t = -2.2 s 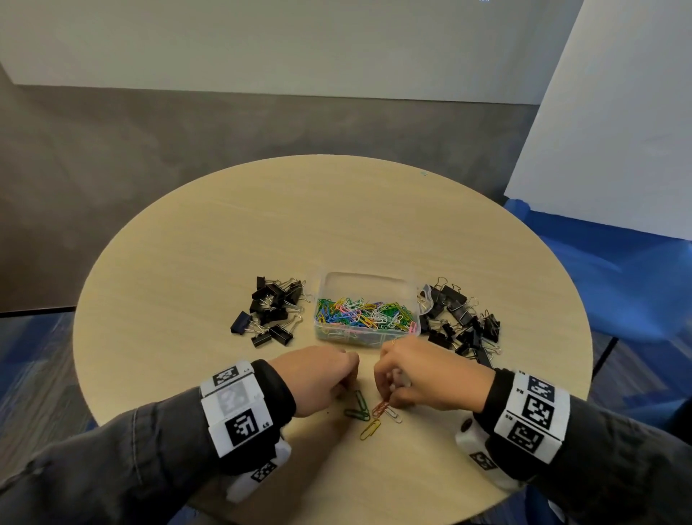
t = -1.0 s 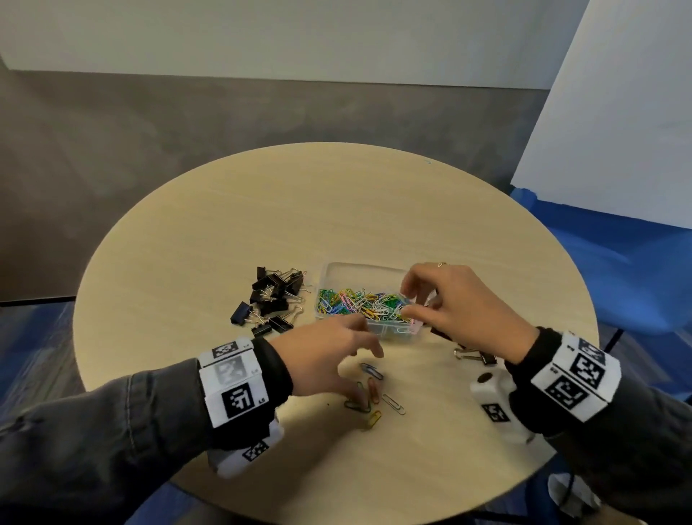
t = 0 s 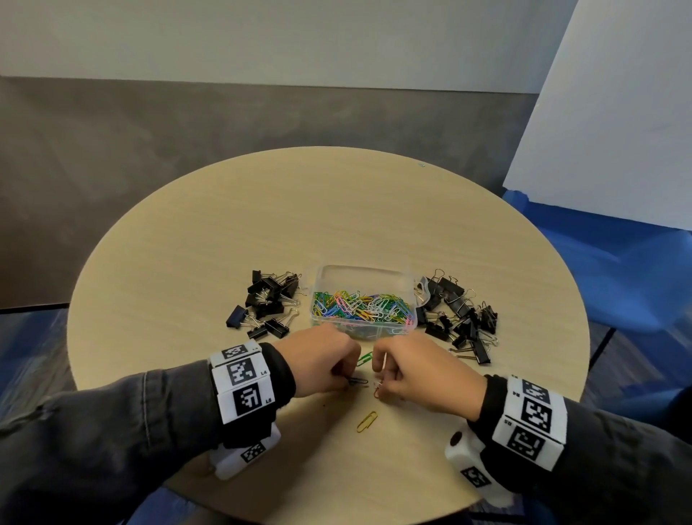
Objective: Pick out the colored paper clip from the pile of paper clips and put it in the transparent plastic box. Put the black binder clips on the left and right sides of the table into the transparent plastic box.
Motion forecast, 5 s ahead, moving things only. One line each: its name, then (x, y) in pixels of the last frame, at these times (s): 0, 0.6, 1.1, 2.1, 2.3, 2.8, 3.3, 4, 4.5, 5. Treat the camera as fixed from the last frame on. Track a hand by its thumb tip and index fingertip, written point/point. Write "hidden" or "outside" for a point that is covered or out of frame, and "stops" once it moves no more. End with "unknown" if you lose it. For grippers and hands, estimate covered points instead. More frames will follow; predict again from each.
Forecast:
transparent plastic box: (364, 303) (364, 303) (364, 303) (364, 303) (362, 302) (368, 310) (366, 317) (363, 327) stops
blue paper clip: (360, 381) (345, 285) hidden hidden hidden hidden hidden hidden hidden hidden
black binder clip: hidden hidden hidden hidden hidden hidden hidden (289, 280) (286, 282) (336, 264)
bunch of black binder clips: hidden hidden hidden hidden hidden hidden hidden (430, 287) (437, 285) (390, 267)
left hand: (349, 376)/(349, 373) (337, 288)/(342, 283) (341, 305)/(342, 298) (283, 281)/(289, 269) (326, 303)/(342, 290) (352, 331)/(362, 318) (351, 340)/(353, 340) (291, 292)/(303, 264) (291, 290)/(291, 277) (333, 272)/(344, 250)
right hand: (375, 389)/(374, 376) (387, 322)/(392, 317) (355, 422)/(350, 375) (398, 296)/(383, 287) (391, 329)/(372, 321) (387, 328)/(380, 322) (396, 349)/(383, 343) (438, 285)/(423, 269) (449, 281)/(446, 279) (397, 262)/(397, 262)

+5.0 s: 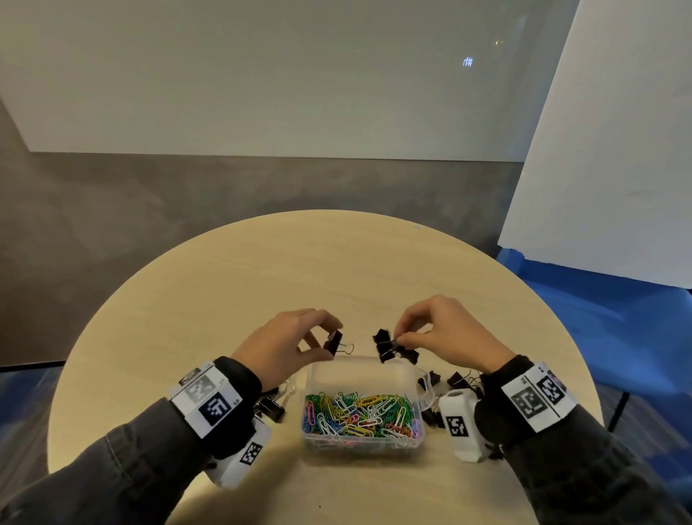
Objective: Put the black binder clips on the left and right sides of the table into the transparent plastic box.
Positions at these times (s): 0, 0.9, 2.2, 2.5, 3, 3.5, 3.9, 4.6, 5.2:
transparent plastic box: (362, 406) (358, 411) (351, 419) stops
black binder clip: (334, 342) (346, 367) hidden hidden hidden hidden hidden hidden hidden
bunch of black binder clips: (389, 346) (377, 380) (377, 380) (377, 380) hidden hidden hidden hidden hidden
left hand: (331, 350)/(342, 327) (329, 392)/(345, 394) (349, 404)/(348, 391) (347, 406)/(346, 394) (355, 417)/(357, 392) (358, 418)/(369, 392) (354, 415)/(352, 407) (358, 415)/(361, 387) (359, 423)/(363, 398)
right hand: (396, 340)/(396, 340) (429, 433)/(410, 366) (428, 402)/(413, 365) (417, 410)/(416, 396) (396, 347)/(400, 333) (429, 388)/(422, 382) (423, 408)/(422, 400) (452, 352)/(443, 334) (468, 422)/(457, 387)

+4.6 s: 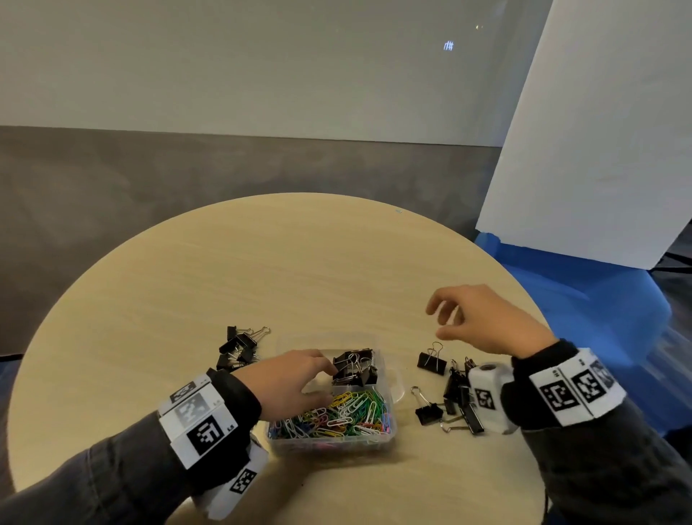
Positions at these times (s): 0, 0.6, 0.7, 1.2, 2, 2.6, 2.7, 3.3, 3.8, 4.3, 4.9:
black binder clip: hidden (451, 384) (451, 388) (421, 354) hidden hidden hidden hidden hidden hidden hidden
black binder clip: hidden hidden hidden hidden (469, 368) (469, 386) (466, 365) (365, 355) (357, 358) (360, 359) hidden
left hand: (340, 395)/(342, 368) (340, 403)/(344, 379) (340, 404)/(343, 378) (341, 405)/(343, 379) (343, 406)/(346, 380) (343, 405)/(347, 381) (343, 406)/(346, 380) (340, 408)/(342, 384) (341, 409)/(343, 384) (343, 407)/(345, 379) (344, 408)/(350, 362)
right hand: (432, 331)/(423, 313) (447, 398)/(436, 365) (452, 405)/(440, 385) (422, 364)/(422, 353) (475, 376)/(473, 373) (464, 399)/(458, 385) (458, 376)/(450, 364) (370, 348)/(364, 347) (361, 348)/(358, 343) (363, 343)/(357, 349) (411, 348)/(409, 348)

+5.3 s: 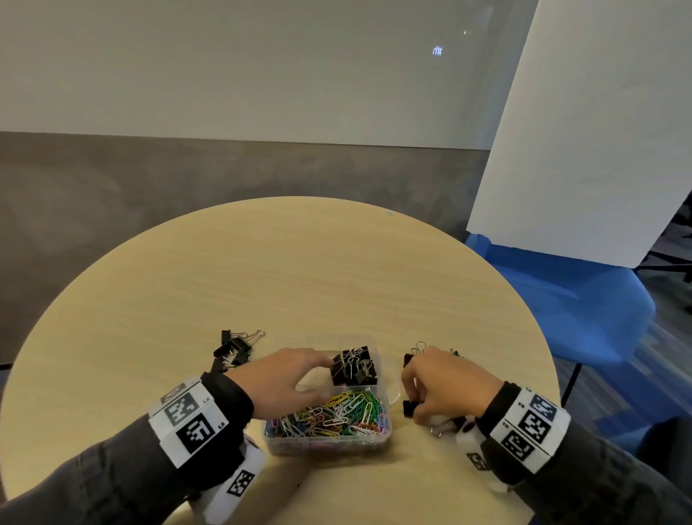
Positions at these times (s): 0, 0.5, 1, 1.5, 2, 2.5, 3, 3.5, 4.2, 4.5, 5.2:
black binder clip: (412, 408) (344, 360) hidden hidden hidden hidden hidden hidden hidden hidden hidden
black binder clip: (461, 419) (461, 419) (461, 419) (441, 383) (355, 352) hidden hidden hidden hidden hidden hidden
black binder clip: (411, 359) (411, 359) (411, 359) (411, 359) (411, 359) (411, 359) (411, 359) (411, 359) (411, 359) (398, 356) (326, 333)
black binder clip: (442, 387) (442, 387) (442, 387) (442, 387) (442, 387) (442, 387) (442, 375) (443, 367) hidden hidden hidden
left hand: (335, 393)/(340, 356) (331, 384)/(331, 357) (348, 392)/(362, 369) (354, 403)/(367, 385) (341, 397)/(349, 374) (324, 379)/(330, 350) (324, 372)/(332, 353) (309, 354)/(316, 341) (299, 359)/(307, 345) (309, 383)/(307, 379) (299, 355)/(285, 361)
right hand: (415, 415)/(413, 402) (358, 343)/(360, 335) (454, 408)/(450, 397) (430, 391)/(434, 389) (352, 338)/(358, 346) (413, 337)/(406, 323) (438, 395)/(433, 369) (442, 383)/(437, 371) (339, 328)/(330, 316) (404, 375)/(385, 349) (340, 326)/(330, 318)

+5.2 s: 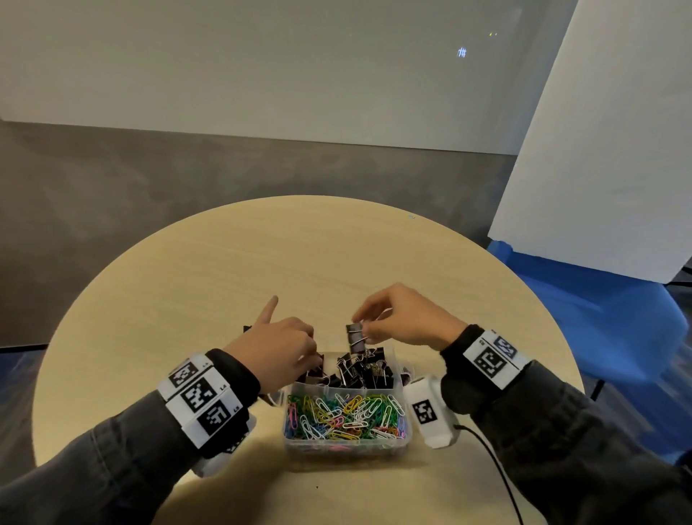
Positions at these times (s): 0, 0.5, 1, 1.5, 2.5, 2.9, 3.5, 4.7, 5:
black binder clip: (356, 337) (328, 370) hidden hidden hidden hidden hidden hidden hidden
left hand: (321, 356)/(306, 360) (307, 354)/(306, 351) (297, 365)/(303, 347) (295, 355)/(304, 345) (248, 349)/(257, 327) (248, 409)/(263, 354) (244, 361)/(254, 358) (274, 338)/(286, 329) (274, 386)/(288, 357)
right hand: (363, 328)/(353, 320) (344, 364)/(324, 357) (423, 363)/(408, 351) (417, 365)/(420, 354) (310, 332)/(302, 315) (363, 337)/(360, 326) (406, 343)/(399, 336) (404, 356)/(396, 341) (389, 401)/(375, 360)

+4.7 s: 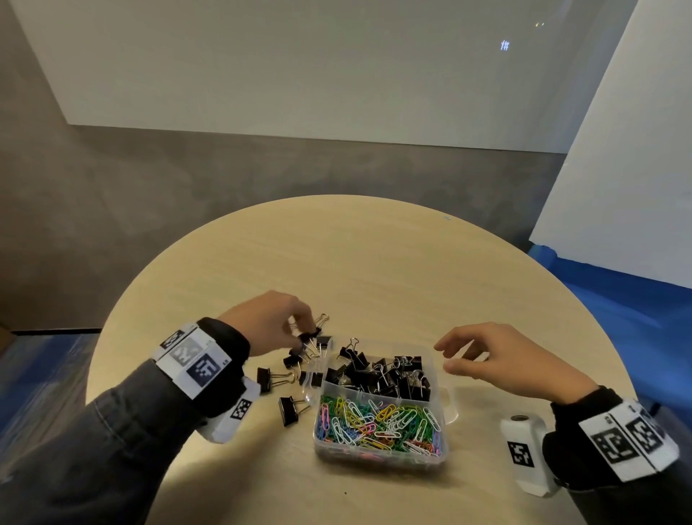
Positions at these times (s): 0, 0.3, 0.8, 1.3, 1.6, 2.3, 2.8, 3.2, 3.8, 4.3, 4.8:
black binder clip: (293, 359) (297, 362) (303, 366) (320, 339) (332, 344) (340, 359) (341, 361) hidden hidden hidden hidden
black binder clip: hidden hidden hidden hidden hidden hidden hidden hidden (279, 357) (315, 338) (341, 366)
black binder clip: (265, 380) (265, 380) (265, 380) (265, 380) (265, 380) (265, 380) (265, 380) (265, 380) (265, 380) (265, 380) (281, 351)
left hand: (307, 339)/(319, 330) (305, 386)/(319, 357) (306, 370)/(314, 357) (325, 347)/(319, 333) (329, 330)/(340, 330) (336, 350)/(347, 351) (333, 331)/(348, 323) (315, 343)/(341, 330) (277, 398)/(283, 354) (329, 353)/(329, 330) (288, 372)/(296, 348)
right hand: (439, 366)/(431, 349) (422, 411)/(408, 367) (422, 411)/(410, 372) (421, 407)/(408, 370) stops

